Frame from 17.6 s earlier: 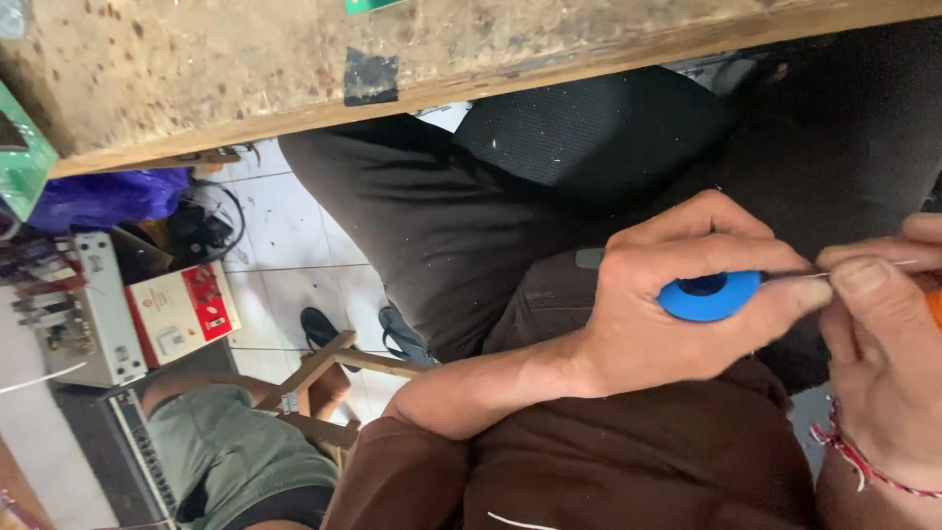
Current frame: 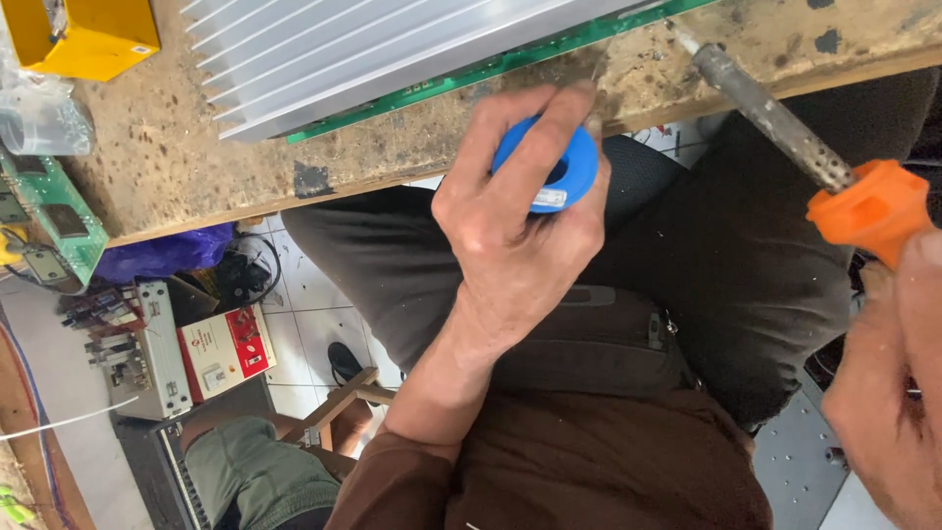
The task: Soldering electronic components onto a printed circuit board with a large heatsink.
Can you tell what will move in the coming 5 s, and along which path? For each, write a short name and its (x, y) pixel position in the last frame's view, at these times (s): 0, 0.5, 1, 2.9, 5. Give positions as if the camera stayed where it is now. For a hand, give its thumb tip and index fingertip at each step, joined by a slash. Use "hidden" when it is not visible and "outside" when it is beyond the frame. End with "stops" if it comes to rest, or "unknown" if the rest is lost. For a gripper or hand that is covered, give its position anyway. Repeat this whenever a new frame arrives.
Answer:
orange-handled soldering iron: (871, 208) (844, 197) (815, 186) (837, 183) (892, 180)
blue spool of solder wire: (545, 163) (545, 160) (558, 143) (571, 133) (566, 138)
left hand: (588, 129)/(591, 101) (589, 117)/(591, 94) (593, 122)/(604, 77) (605, 109)/(621, 64) (599, 124)/(616, 69)

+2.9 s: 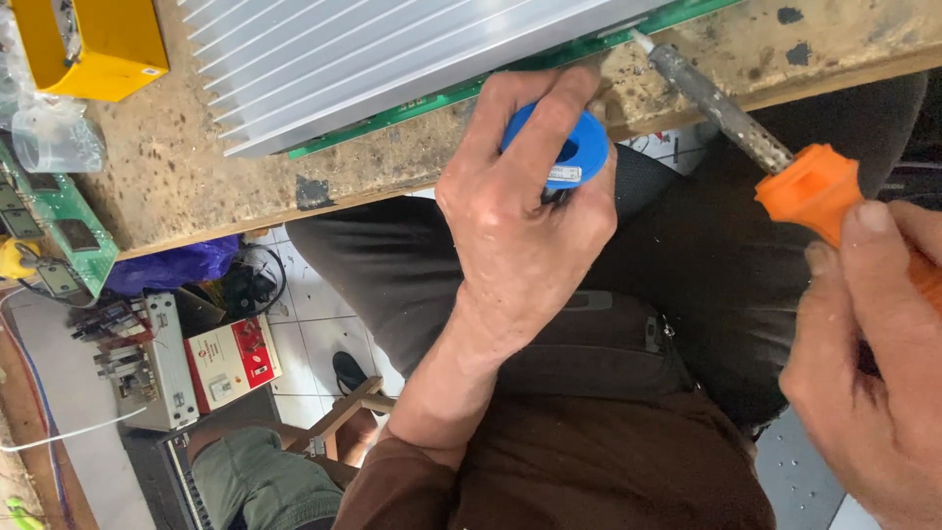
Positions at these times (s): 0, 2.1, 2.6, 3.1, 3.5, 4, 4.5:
orange-handled soldering iron: (811, 190) (871, 185) (874, 208) (833, 183) (816, 192) (808, 203) (865, 246)
blue spool of solder wire: (555, 146) (550, 151) (560, 154) (573, 133) (577, 129) (578, 127) (579, 259)
left hand: (587, 123)/(598, 82) (582, 137)/(593, 87) (603, 125)/(608, 87) (603, 112)/(617, 69) (599, 119)/(623, 70) (595, 120)/(626, 62) (654, 239)/(652, 216)
right hand: (826, 249)/(869, 202) (896, 249)/(936, 286) (874, 277)/(900, 283) (842, 265)/(894, 180) (838, 237)/(876, 212) (840, 254)/(867, 233) (861, 310)/(914, 249)

